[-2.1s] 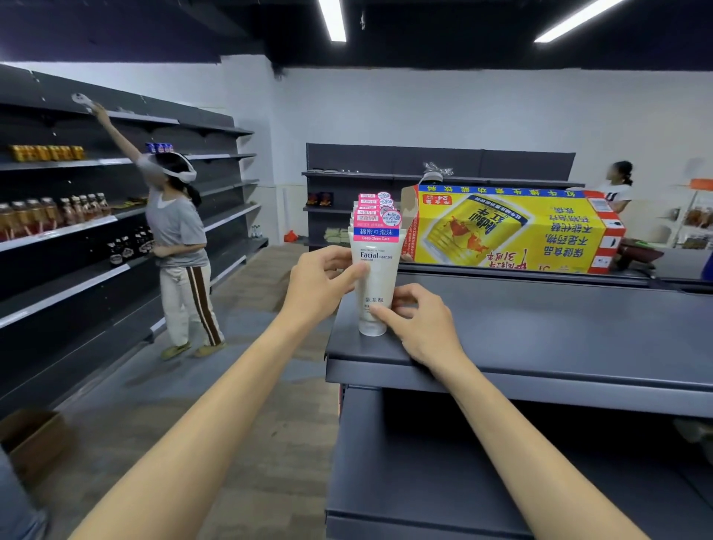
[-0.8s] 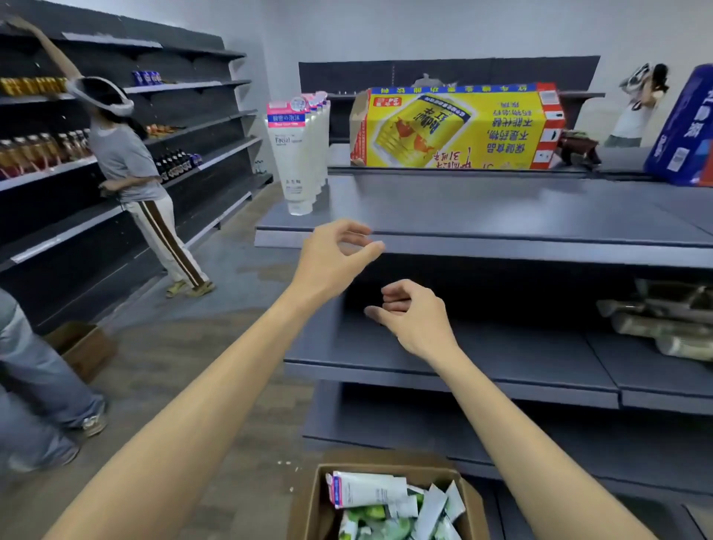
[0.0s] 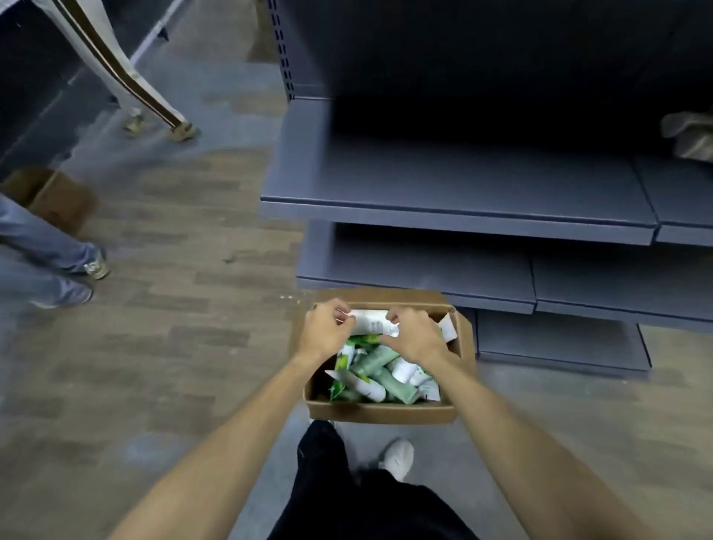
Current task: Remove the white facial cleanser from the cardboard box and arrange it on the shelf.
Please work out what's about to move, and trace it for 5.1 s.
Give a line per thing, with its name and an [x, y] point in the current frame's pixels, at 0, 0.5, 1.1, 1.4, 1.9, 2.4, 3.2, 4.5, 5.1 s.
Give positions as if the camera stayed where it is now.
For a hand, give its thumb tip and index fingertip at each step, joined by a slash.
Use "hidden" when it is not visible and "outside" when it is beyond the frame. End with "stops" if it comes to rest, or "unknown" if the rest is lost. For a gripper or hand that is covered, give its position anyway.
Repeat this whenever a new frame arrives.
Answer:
white facial cleanser tube with pink top: [369, 322] [369, 322] [349, 323] [354, 323] [356, 311] [341, 244] [305, 59] outside outside
left hand: [350, 321]/[349, 317] [342, 341]/[336, 337] [337, 344]/[338, 343] [338, 345]/[338, 345] [347, 313]/[348, 302] [332, 235]/[333, 215] [262, 14]/outside outside outside
right hand: [378, 336]/[388, 317] [382, 334]/[377, 313] [387, 330]/[377, 312] [375, 336]/[378, 316] [355, 336]/[372, 319] [336, 275]/[352, 258] [282, 100]/[300, 65] outside outside

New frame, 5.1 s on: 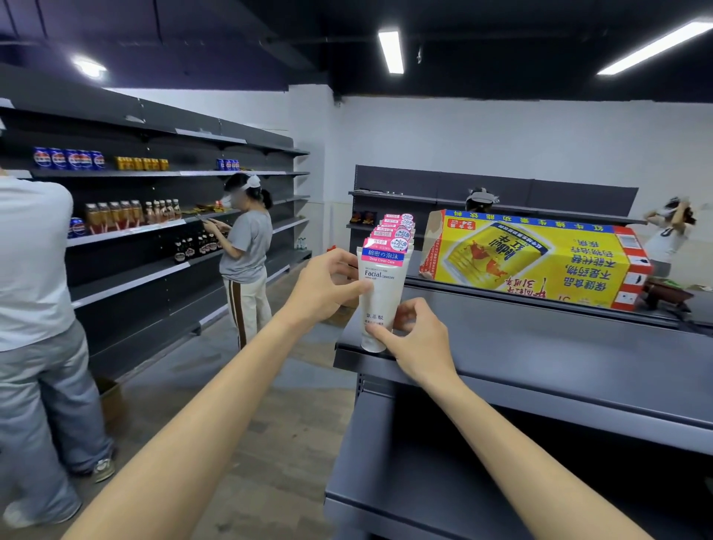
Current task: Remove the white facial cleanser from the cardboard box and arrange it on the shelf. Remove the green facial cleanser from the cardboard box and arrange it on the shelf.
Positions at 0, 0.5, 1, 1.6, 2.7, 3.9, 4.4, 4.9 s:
green cleanser tube with white cap: outside outside outside outside outside outside [523, 377] [500, 314]
left hand: [372, 283]/[362, 267] [368, 297]/[352, 280] [402, 349]/[388, 336] outside outside outside [527, 377]/[516, 355] [502, 306]/[502, 293]
right hand: [369, 325]/[395, 316] [385, 335]/[412, 326] [421, 397]/[441, 386] outside outside outside [512, 421]/[529, 408] [487, 345]/[503, 336]

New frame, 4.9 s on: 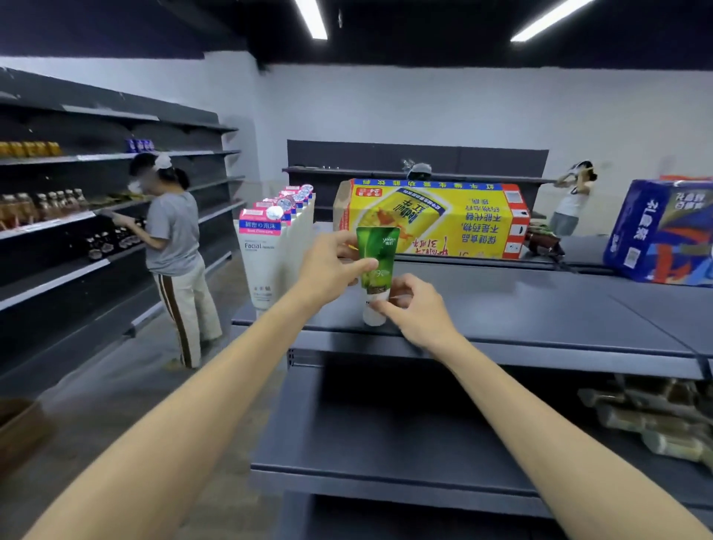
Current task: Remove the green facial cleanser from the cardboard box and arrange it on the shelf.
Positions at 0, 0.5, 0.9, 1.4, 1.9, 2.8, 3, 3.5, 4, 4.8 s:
green cleanser tube with white cap: [377, 272] [358, 240] [356, 226] [350, 223] [350, 223] [341, 215] stops
left hand: [376, 263]/[374, 251] [351, 243]/[352, 230] [352, 227]/[352, 216] [348, 224]/[348, 209] [348, 224]/[339, 209] [374, 212]/[365, 199] [370, 246]/[361, 228] [350, 339]/[347, 318] [355, 508]/[353, 492] outside
right hand: [369, 302]/[385, 292] [352, 268]/[367, 263] [353, 252]/[362, 249] [351, 248]/[356, 246] [352, 253]/[356, 248] [366, 243]/[384, 229] [364, 280]/[383, 258] [343, 386]/[361, 355] outside outside

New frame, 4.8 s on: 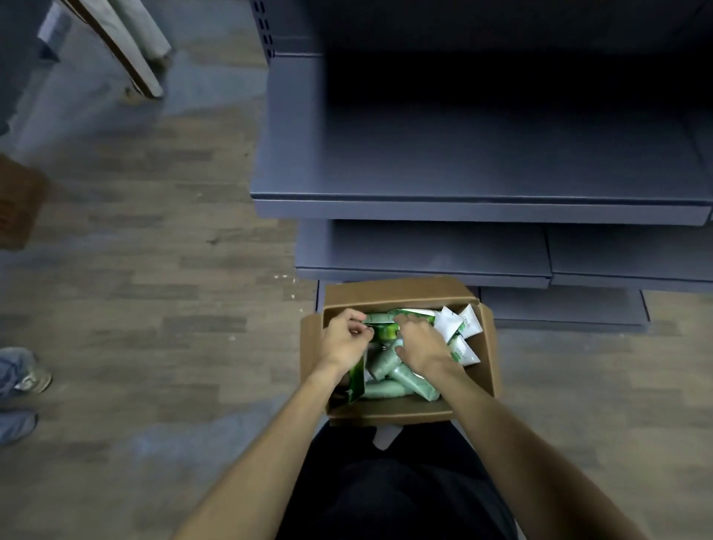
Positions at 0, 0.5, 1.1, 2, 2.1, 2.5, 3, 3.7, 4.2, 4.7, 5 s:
green cleanser tube with white cap: [385, 331] [380, 327] [379, 315] [381, 242] [384, 218] [419, 88] outside outside outside outside outside
left hand: [371, 330]/[369, 322] [363, 334]/[361, 326] [371, 319]/[367, 315] [381, 231]/[374, 215] [382, 208]/[372, 192] [420, 57]/[415, 11] unknown
right hand: [403, 344]/[399, 317] [409, 332]/[398, 313] [383, 342]/[389, 324] [377, 271]/[386, 251] [380, 252]/[388, 231] [404, 152]/[420, 103] unknown

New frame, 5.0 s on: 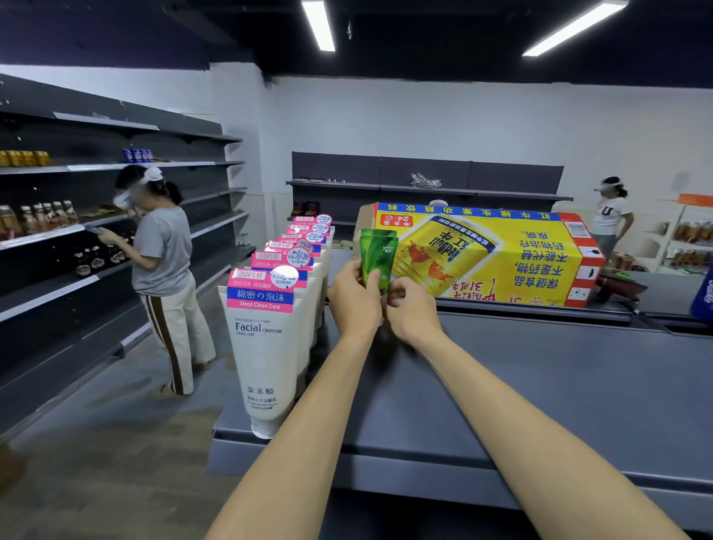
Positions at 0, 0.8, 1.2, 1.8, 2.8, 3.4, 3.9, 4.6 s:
left hand: [374, 270]/[371, 265] [374, 271]/[372, 265] [382, 278]/[375, 270] [415, 289]/[406, 277] outside outside outside outside
right hand: [382, 299]/[385, 295] [383, 301]/[383, 297] [392, 313]/[388, 301] [399, 369]/[420, 343] outside outside outside outside

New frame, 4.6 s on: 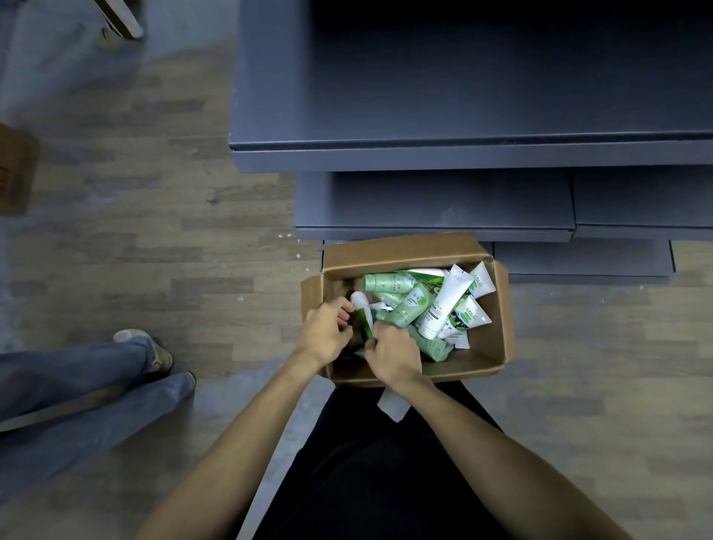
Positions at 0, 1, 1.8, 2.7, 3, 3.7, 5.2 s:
green cleanser tube with white cap: [363, 318] [440, 91] hidden hidden hidden hidden hidden
left hand: [347, 329]/[352, 313] [430, 167]/[420, 129] unknown
right hand: [375, 341]/[377, 345] [458, 102]/[474, 57] unknown

